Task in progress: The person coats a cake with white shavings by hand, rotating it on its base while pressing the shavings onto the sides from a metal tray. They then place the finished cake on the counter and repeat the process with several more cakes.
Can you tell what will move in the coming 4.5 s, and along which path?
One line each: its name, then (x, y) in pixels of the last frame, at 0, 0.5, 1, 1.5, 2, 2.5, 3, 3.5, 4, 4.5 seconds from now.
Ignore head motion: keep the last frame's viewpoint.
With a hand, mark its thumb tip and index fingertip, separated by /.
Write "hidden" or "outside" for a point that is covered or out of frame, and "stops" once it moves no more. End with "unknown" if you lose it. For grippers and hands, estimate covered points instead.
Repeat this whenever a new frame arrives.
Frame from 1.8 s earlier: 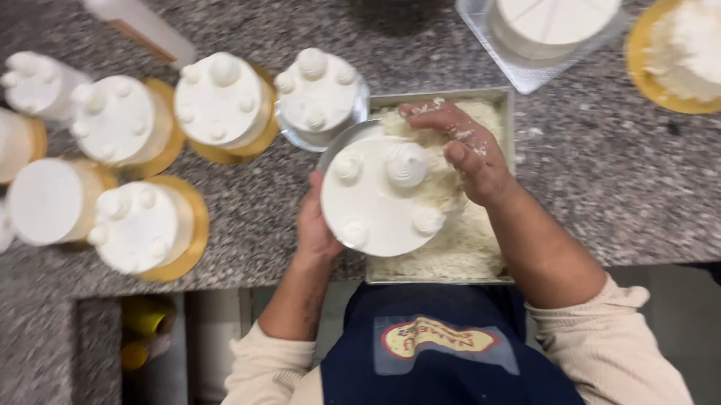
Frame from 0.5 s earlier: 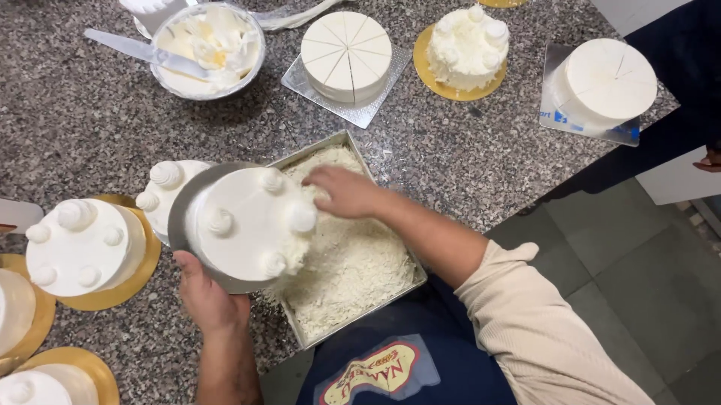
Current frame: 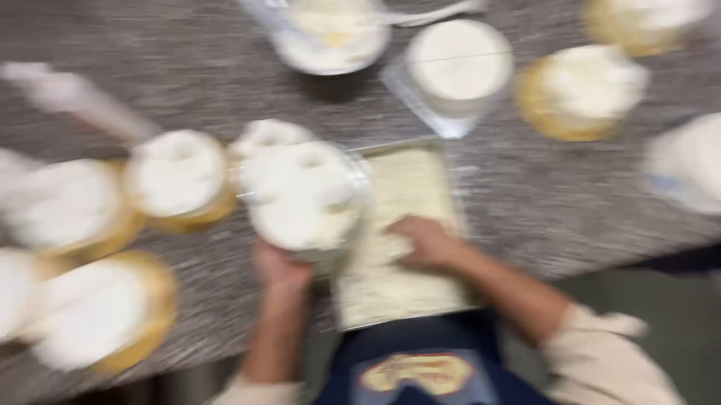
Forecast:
white cake on silver base: (306, 200) (312, 207) (319, 216) (328, 214) (311, 186) (291, 204) (322, 192) (339, 190) (328, 197) (288, 196)
left hand: (263, 218)/(278, 195) (256, 230)/(284, 205) (247, 204)/(282, 192) (268, 174)/(300, 177) (254, 210)/(280, 189) (256, 236)/(276, 215) (290, 231)/(313, 214) (274, 211)/(314, 194) (255, 193)/(293, 182) (236, 219)/(260, 196)
right hand: (393, 265)/(382, 232) (384, 165)/(357, 140) (409, 167)/(394, 149) (384, 169)/(374, 149) (380, 154)/(359, 161) (381, 263)/(369, 232) (393, 158)/(371, 132) (425, 164)/(423, 136) (404, 168)/(377, 152) (382, 269)/(373, 224)

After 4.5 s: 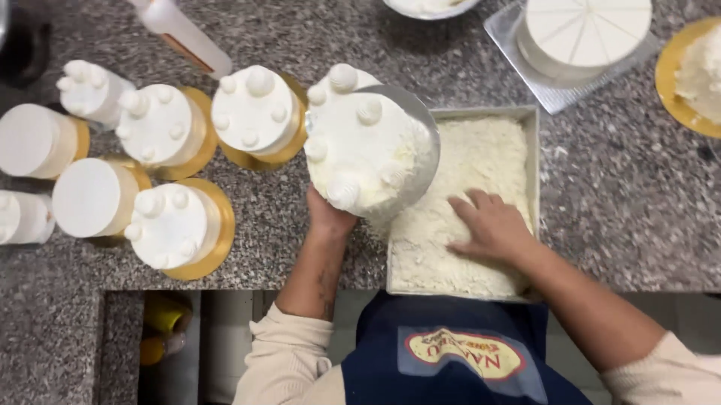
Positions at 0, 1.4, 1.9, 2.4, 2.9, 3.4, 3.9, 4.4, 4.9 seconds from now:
white cake on silver base: (372, 152) (431, 172) (410, 130) (387, 144) (373, 141) (365, 150) (402, 141) (413, 144) (412, 149)
left hand: (319, 166)/(345, 147) (366, 136)/(404, 134) (336, 135)/(373, 113) (329, 141)/(355, 131) (316, 140)/(346, 123) (303, 160)/(332, 137) (339, 159)/(366, 134) (340, 150)/(372, 128) (344, 118)/(376, 109)
right hand: (452, 248)/(453, 198) (487, 136)/(474, 130) (537, 126)/(534, 93) (464, 156)/(458, 131) (433, 250)/(425, 206) (483, 169)/(469, 139) (524, 118)/(492, 79) (533, 117)/(475, 74) (506, 139)/(501, 105)

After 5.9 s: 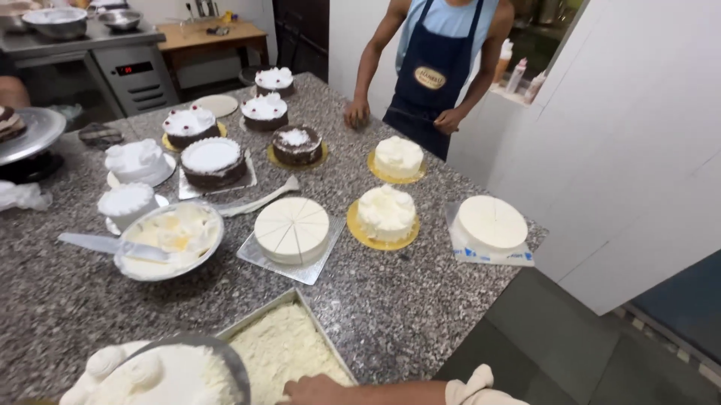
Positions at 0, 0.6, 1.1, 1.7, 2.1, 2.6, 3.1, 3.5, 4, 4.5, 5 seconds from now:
white cake on silver base: (169, 377) (229, 400) (239, 387) (237, 336) (241, 343) (201, 366) (210, 384) (217, 382) (206, 391) (212, 402) outside
left hand: (127, 394)/(150, 378) outside/(192, 399) outside/(193, 383) (155, 379)/(191, 345) (152, 381)/(189, 352) outside/(157, 374) outside/(174, 393) outside/(181, 400) outside/(147, 381) outside/(175, 393) outside
right hand: outside (320, 301)/(295, 290) (265, 322)/(241, 312) (283, 308)/(267, 305) (303, 331)/(288, 310) outside/(267, 369) (305, 382)/(297, 362) (260, 314)/(243, 292) (283, 317)/(253, 309) outside (293, 350)/(275, 332)

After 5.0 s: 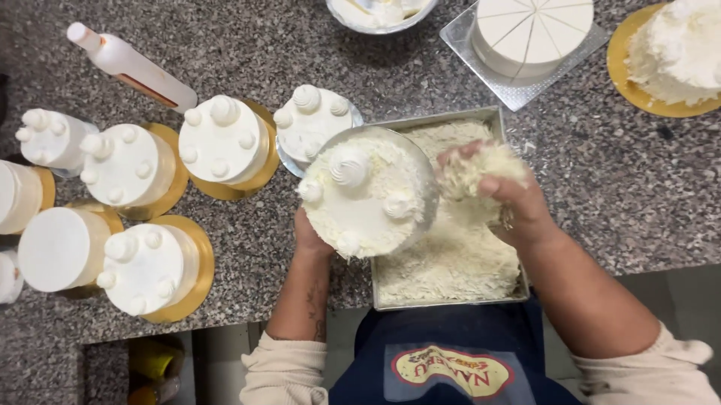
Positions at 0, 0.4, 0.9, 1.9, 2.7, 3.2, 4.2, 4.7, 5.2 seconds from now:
white cake on silver base: (370, 192) (394, 202) (385, 193) (375, 185) (390, 167) (403, 174) (660, 164) (689, 167) (689, 167)
left hand: (316, 189)/(343, 172) (324, 178)/(355, 170) (316, 169)/(342, 167) (308, 193)/(337, 174) (317, 167)/(345, 151) (348, 177)/(365, 141) (610, 160)/(629, 155) (628, 157)/(631, 170) (627, 195)/(631, 193)
right hand: (480, 186)/(461, 153) (496, 168)/(476, 142) (461, 199)/(447, 172) (478, 197)/(466, 188) (473, 196)/(465, 169) (502, 238)/(496, 225) outside (707, 300)/(689, 296) (652, 286)/(636, 285)

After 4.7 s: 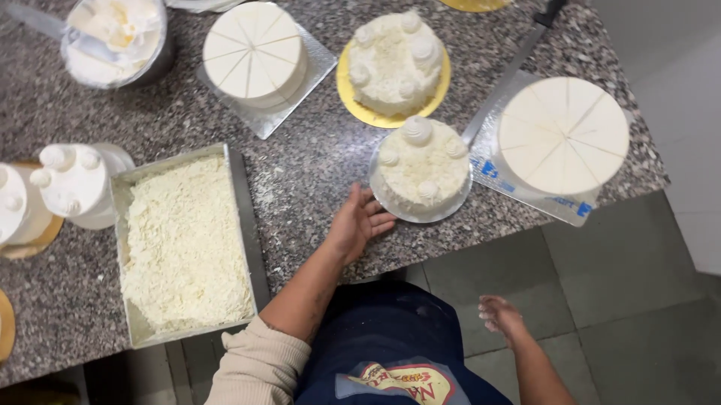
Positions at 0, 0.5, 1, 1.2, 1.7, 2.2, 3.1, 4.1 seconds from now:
white cake on gold base: (6, 326) (6, 326) (6, 326) (6, 326) (6, 326) (6, 326) (7, 308) (27, 299)
left hand: (354, 182)/(384, 187) (340, 221)/(363, 215) (86, 321)/(111, 316) (4, 367)/(14, 360) outside outside outside/(17, 342) outside/(27, 330)
right hand: (480, 296)/(474, 292) (425, 290)/(424, 288) (367, 269)/(361, 268) (324, 250)/(326, 249) (193, 227)/(197, 216) (199, 224)/(202, 199) (161, 223)/(160, 188) (197, 256)/(203, 217)

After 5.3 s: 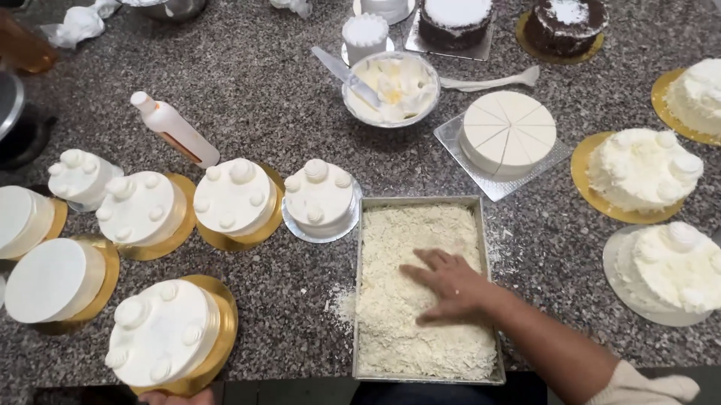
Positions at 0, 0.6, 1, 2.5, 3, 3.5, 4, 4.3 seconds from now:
white cake on gold base: (171, 335) (262, 267) (347, 251) (381, 230) (360, 235) (334, 256) (365, 273) (374, 275)
left hand: (186, 358)/(159, 349) (213, 306)/(226, 276) (280, 268)/(306, 247) (310, 225)/(341, 207) (292, 242)/(317, 224) (279, 275)/(300, 254) (295, 275)/(326, 258) (303, 260)/(336, 248)
right hand: (419, 325)/(403, 266) (433, 286)/(427, 269) (470, 221)/(450, 191) (475, 220)/(469, 197) (425, 304)/(426, 261) (424, 294)/(422, 272) (430, 232)/(412, 213) (456, 208)/(441, 198)

